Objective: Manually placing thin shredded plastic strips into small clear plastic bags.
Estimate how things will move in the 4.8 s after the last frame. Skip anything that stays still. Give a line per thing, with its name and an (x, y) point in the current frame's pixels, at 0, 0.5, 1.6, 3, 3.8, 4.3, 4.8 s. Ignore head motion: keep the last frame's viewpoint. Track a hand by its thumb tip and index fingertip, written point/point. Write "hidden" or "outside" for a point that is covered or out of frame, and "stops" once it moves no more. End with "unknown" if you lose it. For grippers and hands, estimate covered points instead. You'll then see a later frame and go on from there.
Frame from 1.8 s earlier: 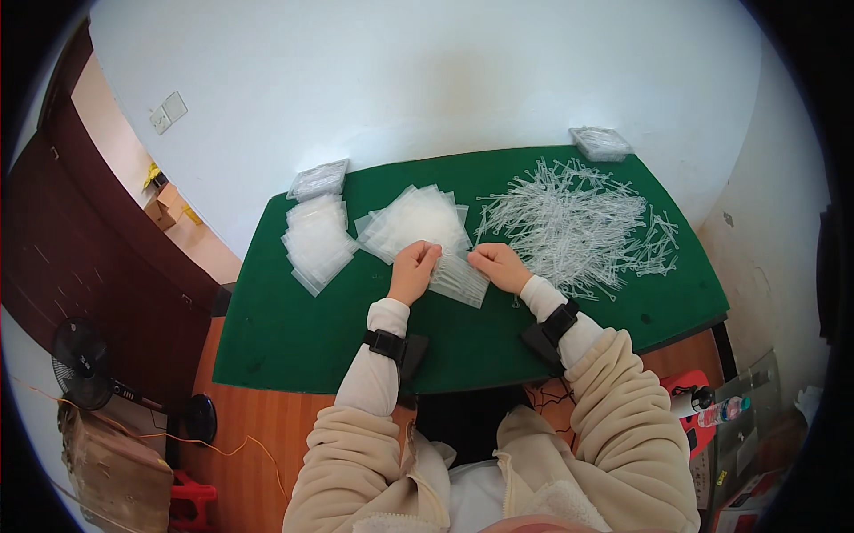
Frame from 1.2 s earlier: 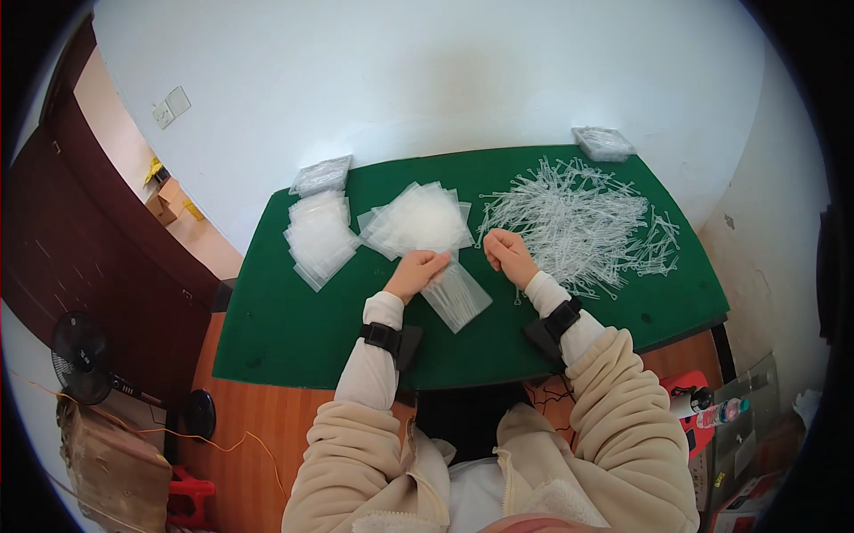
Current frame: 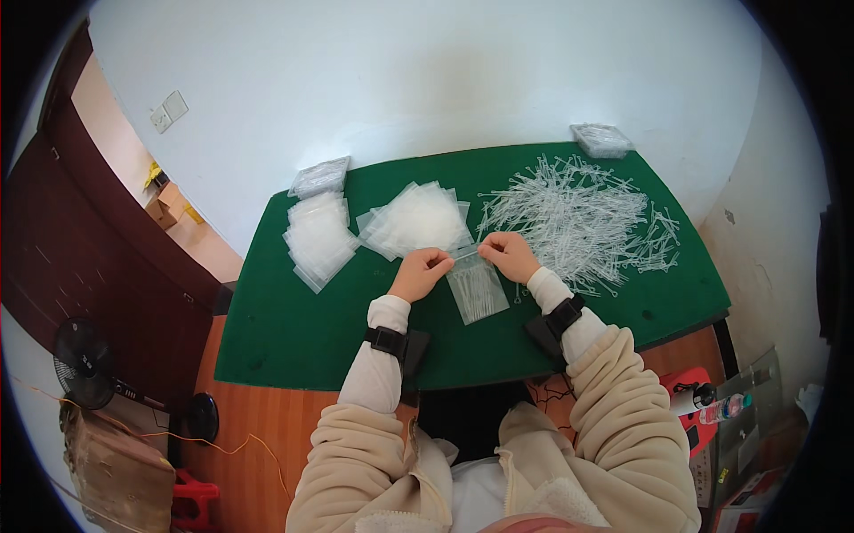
small clear zip bag filled with plastic strips: (476, 286) (479, 304) (471, 288) (485, 281) (481, 274) (482, 287) (463, 305)
left hand: (451, 263)/(447, 266) (459, 275)/(455, 273) (451, 265)/(446, 264) (454, 267)/(450, 265) (449, 260)/(447, 262) (460, 265)/(463, 256) (461, 275)/(457, 279)
right hand: (480, 251)/(485, 256) (472, 272)/(475, 270) (483, 258)/(486, 256) (488, 247)/(491, 246) (485, 243)/(486, 247) (475, 256)/(474, 260) (471, 258)/(471, 263)

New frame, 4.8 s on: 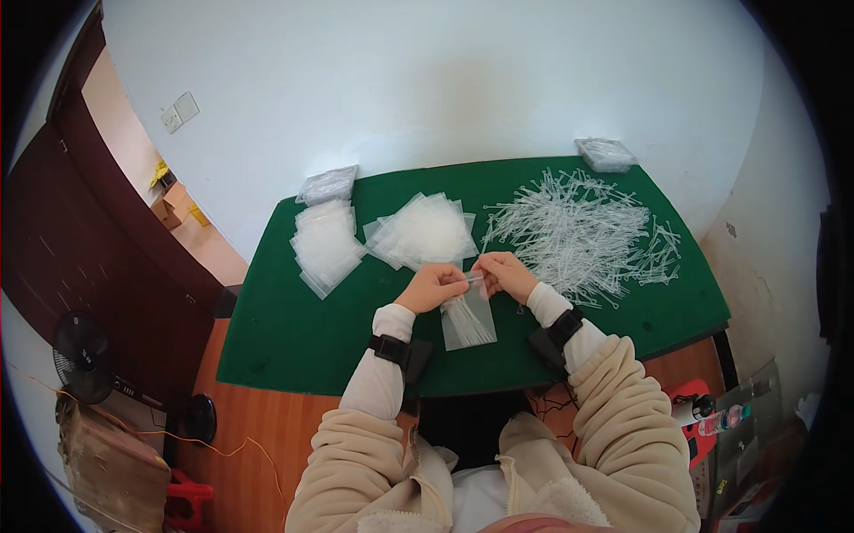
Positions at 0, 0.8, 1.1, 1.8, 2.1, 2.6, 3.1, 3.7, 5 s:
small clear zip bag filled with plastic strips: (467, 314) (472, 319) (479, 308) (485, 316) (480, 307) (476, 302) (488, 312) (483, 303) (479, 306)
right hand: (476, 269)/(476, 274) (475, 287)/(478, 284) (483, 281)/(485, 277) (480, 286)/(483, 282) (486, 279)/(489, 276) (491, 272)/(494, 269) (477, 285)/(480, 281) (486, 273)/(490, 272) (486, 275)/(489, 274)

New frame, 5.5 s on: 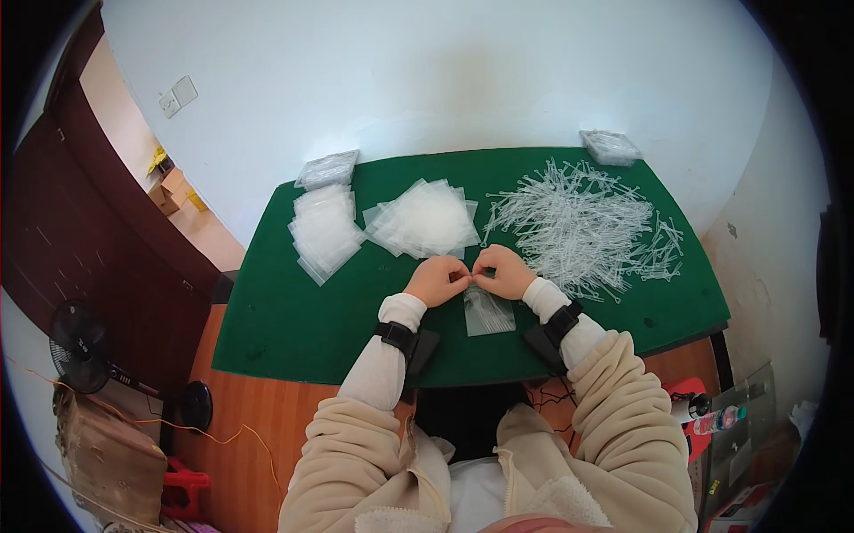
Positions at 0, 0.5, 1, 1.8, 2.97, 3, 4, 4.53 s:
small clear zip bag filled with plastic strips: (488, 309) (480, 297) (475, 293) (468, 312) (498, 289) (498, 289) (478, 261) (367, 259)
left hand: (467, 280)/(463, 277) (460, 272)/(455, 271) (454, 269)/(449, 268) (467, 280)/(463, 277) (464, 274)/(462, 274) (466, 276)/(463, 276) (454, 257)/(449, 263) (346, 262)/(343, 267)
right hand: (479, 278)/(481, 275) (485, 267)/(489, 265) (490, 262)/(494, 260) (476, 278)/(480, 275) (497, 245)/(500, 246) (495, 247)/(497, 248) (502, 234)/(505, 237) (520, 235)/(535, 221)

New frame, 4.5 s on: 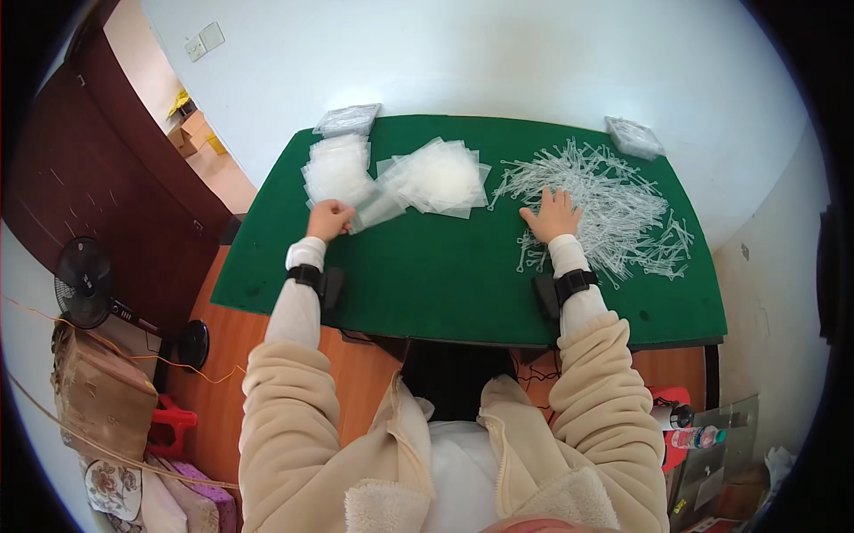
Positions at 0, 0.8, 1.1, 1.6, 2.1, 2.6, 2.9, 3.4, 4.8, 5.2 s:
small clear zip bag filled with plastic strips: (374, 211) (335, 173) hidden hidden hidden hidden hidden hidden hidden hidden
left hand: (352, 210)/(349, 215) (341, 202)/(319, 178) (401, 178)/(394, 153) (315, 453)/outside outside unknown
right hand: (528, 208)/(545, 196) (532, 216)/(530, 213) (533, 216)/(531, 215) (522, 201)/(522, 201) (523, 201)/(524, 201) (523, 204)/(523, 204) (521, 203)/(522, 202) (521, 202)/(521, 200) (509, 220)/(499, 210) (511, 219)/(508, 219)

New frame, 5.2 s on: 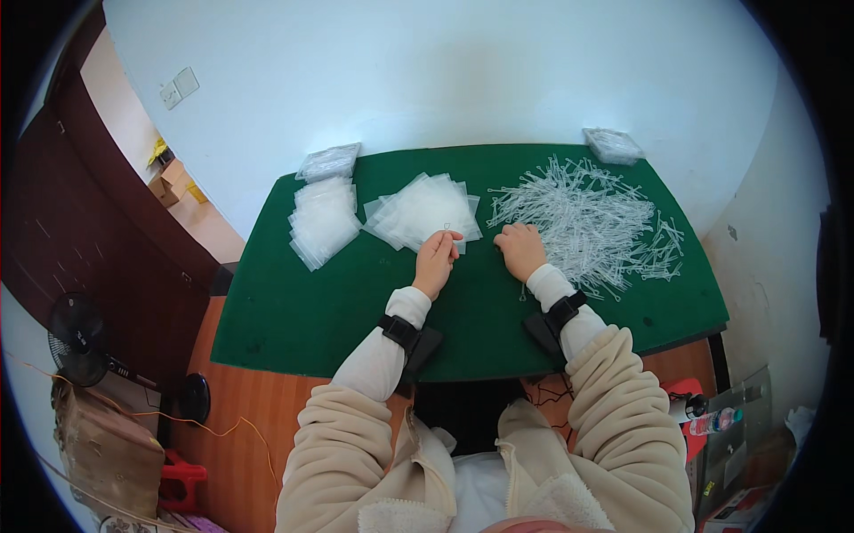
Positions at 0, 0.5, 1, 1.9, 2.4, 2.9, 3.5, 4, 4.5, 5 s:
small bunch of thin clear plastic strips: (447, 236) (457, 244) (480, 253) (461, 250) (460, 249) (462, 248) (460, 247) (450, 238) (473, 254) (482, 255)
left hand: (450, 235)/(462, 239) (455, 241)/(468, 242) (475, 254)/(488, 256) (467, 249)/(478, 253) (464, 250)/(474, 254) (465, 251)/(475, 254) (464, 248)/(475, 255) (454, 240)/(466, 243) (463, 244)/(475, 249) (480, 259)/(491, 268)
right hand: (503, 246)/(500, 247) (490, 252)/(490, 250) (490, 243)/(491, 243) (514, 319)/(512, 317) (533, 263)/(527, 246) (532, 242)/(523, 234) (517, 242)/(514, 242) (505, 236)/(506, 232) (491, 249)/(492, 240) (495, 244)/(496, 237)

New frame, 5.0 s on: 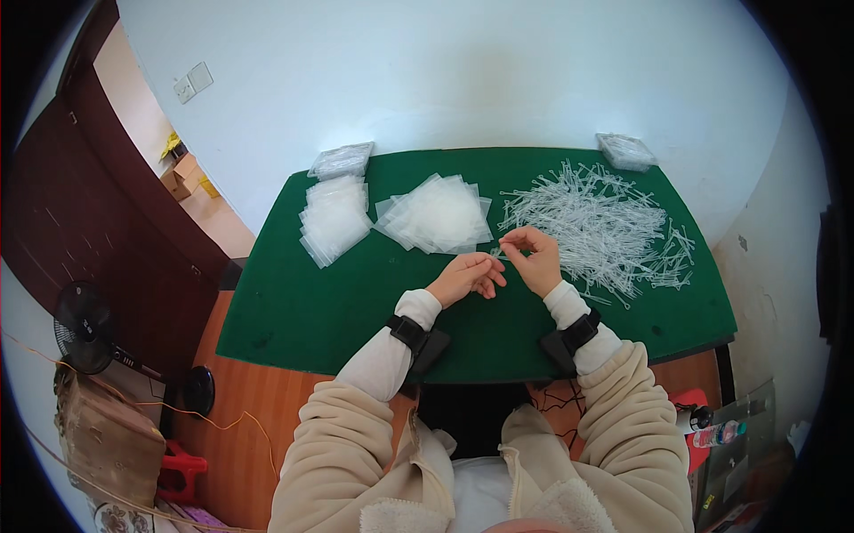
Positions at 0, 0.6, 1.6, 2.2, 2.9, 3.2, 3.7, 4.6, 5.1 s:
small bunch of thin clear plastic strips: (492, 257) (492, 259) (490, 262) (471, 247) (461, 238) (468, 237) (476, 245) (490, 254) (486, 244)
left hand: (490, 261)/(501, 271) (490, 264)/(500, 273) (491, 265)/(497, 275) (473, 245)/(477, 248) (467, 240)/(474, 245) (465, 237)/(479, 238) (468, 238)/(485, 239) (486, 256)/(495, 259) (472, 245)/(483, 248)
right hand: (506, 246)/(507, 239) (500, 255)/(501, 243) (526, 255)/(528, 256) (497, 264)/(495, 261) (507, 252)/(508, 255) (493, 256)/(491, 266) unknown

